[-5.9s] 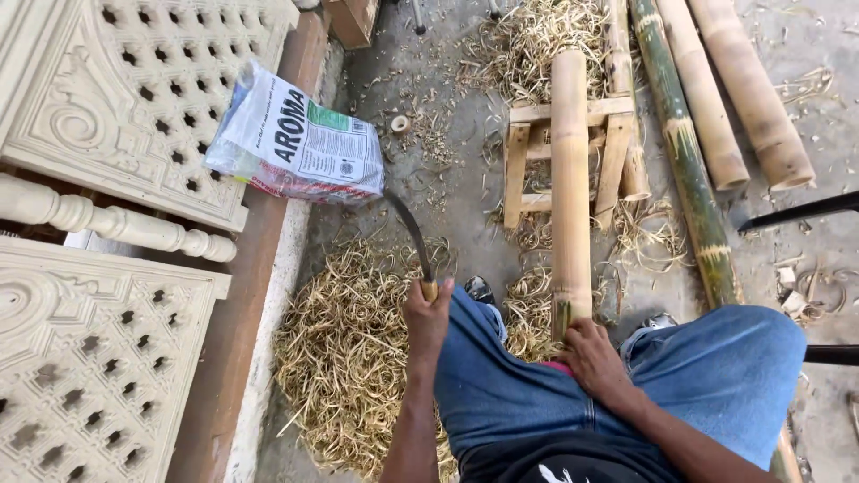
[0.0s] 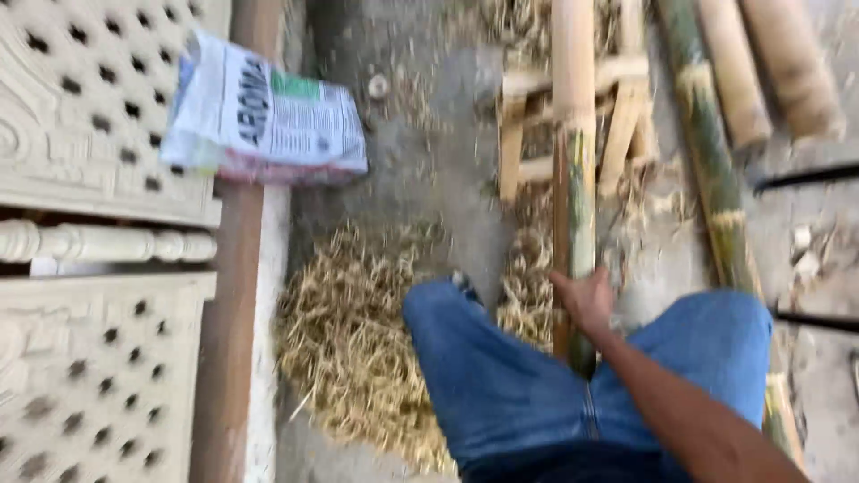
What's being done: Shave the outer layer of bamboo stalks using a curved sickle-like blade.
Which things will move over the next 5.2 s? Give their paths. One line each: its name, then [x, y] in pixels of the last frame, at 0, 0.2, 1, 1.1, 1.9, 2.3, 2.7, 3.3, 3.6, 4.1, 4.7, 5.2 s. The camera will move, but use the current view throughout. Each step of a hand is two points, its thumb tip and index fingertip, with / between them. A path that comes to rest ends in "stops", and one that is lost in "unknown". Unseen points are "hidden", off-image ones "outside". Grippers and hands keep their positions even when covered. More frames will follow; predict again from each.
curved sickle with wooden handle: hidden [392, 434] [474, 191] [504, 169] [586, 137] [588, 111] [588, 184] [589, 312] [585, 148] [581, 142] [581, 151] [578, 131]
partly shaved thick bamboo pole: [574, 174] [579, 195] stops
right hand: [563, 296]/[585, 297] [546, 298]/[602, 294] [589, 283]/[621, 284] [653, 252]/[668, 257] [611, 142]/[622, 154] [608, 128]/[617, 137] [607, 195]/[621, 199] [617, 318]/[625, 326] [602, 162]/[615, 164] [601, 156]/[618, 156] [604, 148]/[614, 156] [599, 137]/[609, 144]

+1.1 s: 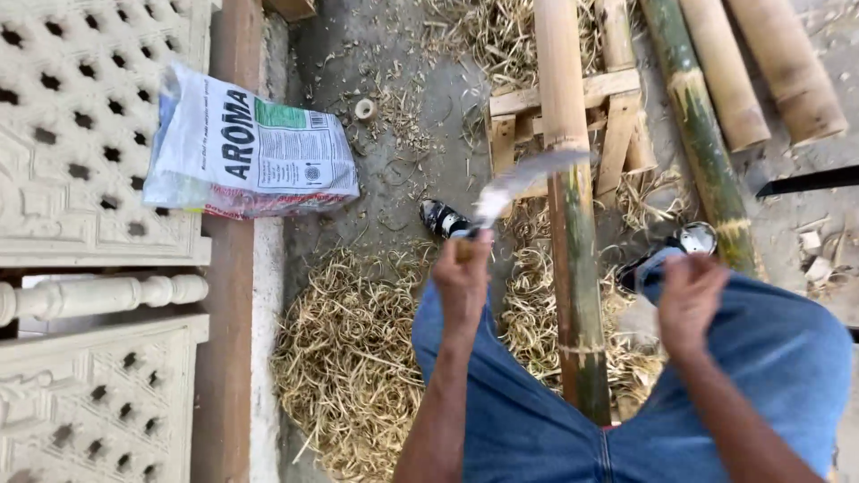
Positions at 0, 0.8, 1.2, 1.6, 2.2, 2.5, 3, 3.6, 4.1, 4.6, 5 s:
curved sickle with wooden handle: [502, 192] [585, 146] [586, 120] [590, 195] [601, 326] [585, 156] [581, 152] [581, 161] [576, 140] [589, 194] [603, 360]
left hand: [489, 247]/[481, 263] [564, 160]/[542, 175] [565, 145]/[540, 156] [575, 208]/[547, 219] [583, 321]/[555, 330] [568, 173]/[546, 188] [563, 161]/[538, 179] [561, 169]/[544, 192] [560, 156]/[540, 173] [571, 206]/[544, 220] [588, 334]/[559, 344]
right hand: [663, 263]/[679, 265] [611, 150]/[624, 160] [607, 136]/[617, 144] [611, 204]/[626, 208] [630, 330]/[639, 337] [603, 170]/[617, 170] [603, 164]/[620, 163] [604, 156]/[616, 163] [598, 145]/[609, 151] [607, 204]/[622, 205] [638, 362]/[646, 364]

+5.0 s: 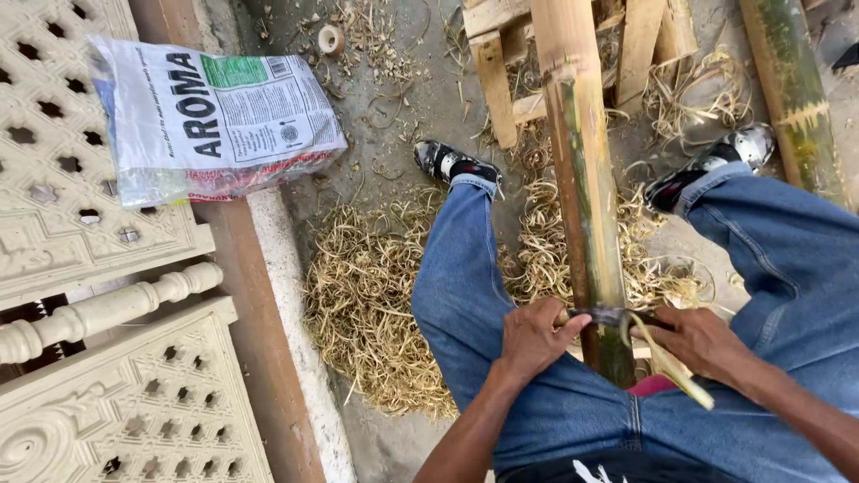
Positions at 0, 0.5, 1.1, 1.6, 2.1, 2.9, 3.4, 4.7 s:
curved sickle with wooden handle: [607, 317] [589, 59] [610, 291] [586, 62] [602, 126] [588, 80] [601, 140] [546, 14]
left hand: [584, 303]/[554, 312] [567, 83]/[538, 104] [592, 296]/[563, 306] [566, 94]/[540, 110] [585, 148]/[556, 155] [564, 113]/[539, 118] [584, 163]/[554, 163] [533, 46]/[510, 48]
right hand: [648, 308]/[659, 308] [612, 61]/[636, 57] [641, 291]/[662, 292] [612, 69]/[624, 69] [627, 125]/[635, 127] [610, 93]/[619, 93] [624, 138]/[634, 139] [579, 21]/[591, 2]

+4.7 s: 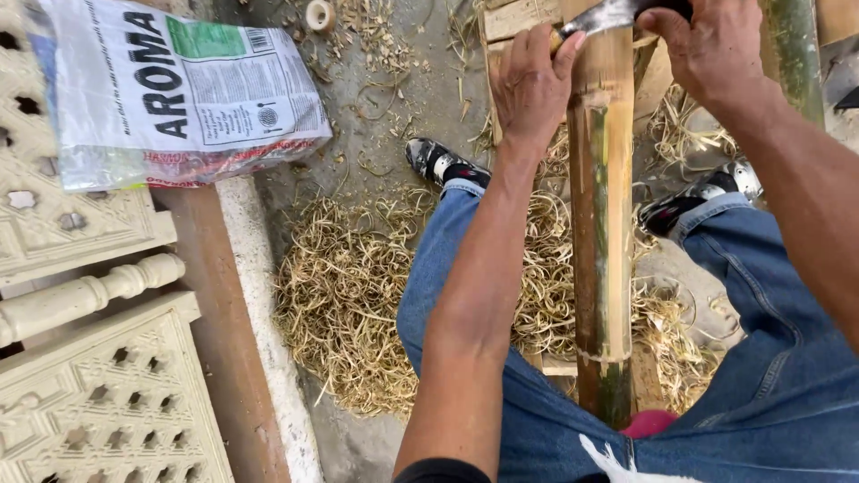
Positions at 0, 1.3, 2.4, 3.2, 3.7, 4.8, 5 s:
curved sickle with wooden handle: [604, 16] [615, 37] [613, 163] [621, 121] [635, 179] [643, 76] [632, 173]
left hand: [582, 52]/[552, 50] [581, 67]/[559, 82] [582, 172]/[561, 189] [590, 155]/[570, 162] [600, 197]/[575, 198] [616, 105]/[589, 110] [609, 194]/[582, 193]
right hand: [645, 30]/[663, 10] [659, 61]/[673, 65] [658, 147]/[666, 149] [665, 138]/[679, 137] [669, 182]/[689, 189] [683, 75]/[697, 75] [662, 173]/[681, 174]

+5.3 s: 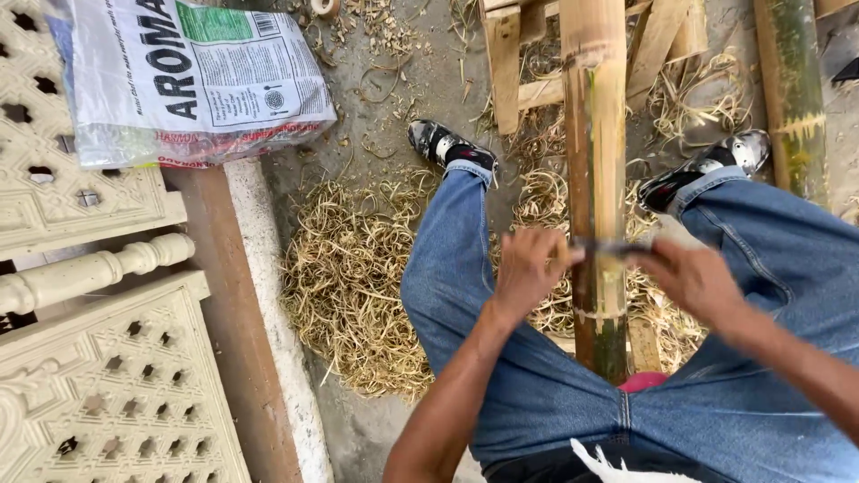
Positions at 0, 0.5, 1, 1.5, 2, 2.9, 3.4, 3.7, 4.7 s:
curved sickle with wooden handle: [607, 248] [612, 91] [604, 289] [598, 45] [598, 149] [594, 94] [591, 297] [585, 112] [589, 287]
left hand: [582, 251]/[561, 238] [589, 112]/[560, 108] [586, 296]/[561, 289] [571, 80]/[549, 80] [573, 164]/[550, 164] [567, 112]/[548, 111] [566, 295]/[547, 292] [560, 135]/[543, 137] [565, 289]/[548, 279]
right hand: [635, 261]/[656, 267] [644, 92]/[657, 96] [636, 291]/[660, 294] [627, 49]/[639, 48] [627, 143]/[642, 151] [622, 93]/[642, 99] [621, 302]/[646, 305] [612, 116]/[624, 121] [618, 293]/[646, 299]

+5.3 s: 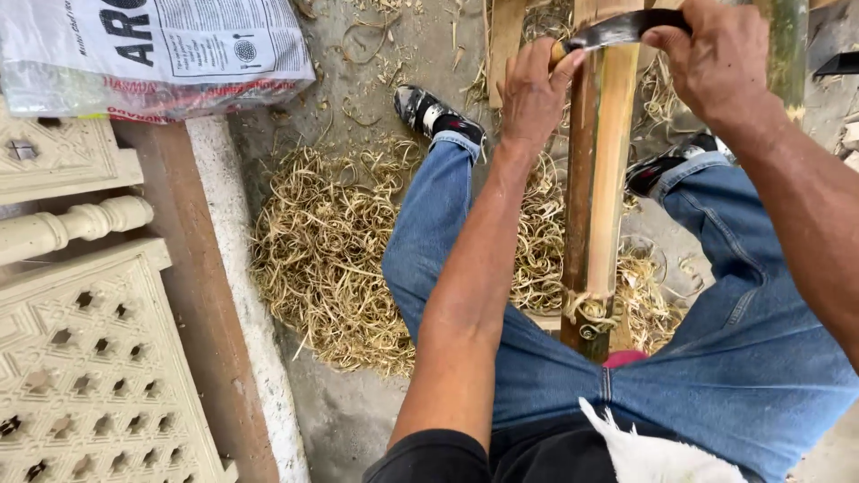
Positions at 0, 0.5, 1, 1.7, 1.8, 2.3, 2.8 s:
curved sickle with wooden handle: [611, 30] [599, 229] [597, 85] [594, 227] [578, 286] [625, 39] [619, 160]
left hand: [578, 62]/[556, 56] [574, 240]/[554, 236] [570, 105]/[553, 107] [562, 238]/[547, 237] [555, 281]/[538, 279] [595, 66]/[568, 68] [594, 181]/[565, 173]
right hand: [651, 48]/[673, 47] [629, 240]/[652, 250] [633, 90]/[649, 96] [617, 239]/[639, 248] [604, 285]/[624, 284] [657, 48]/[673, 51] [647, 173]/[669, 180]

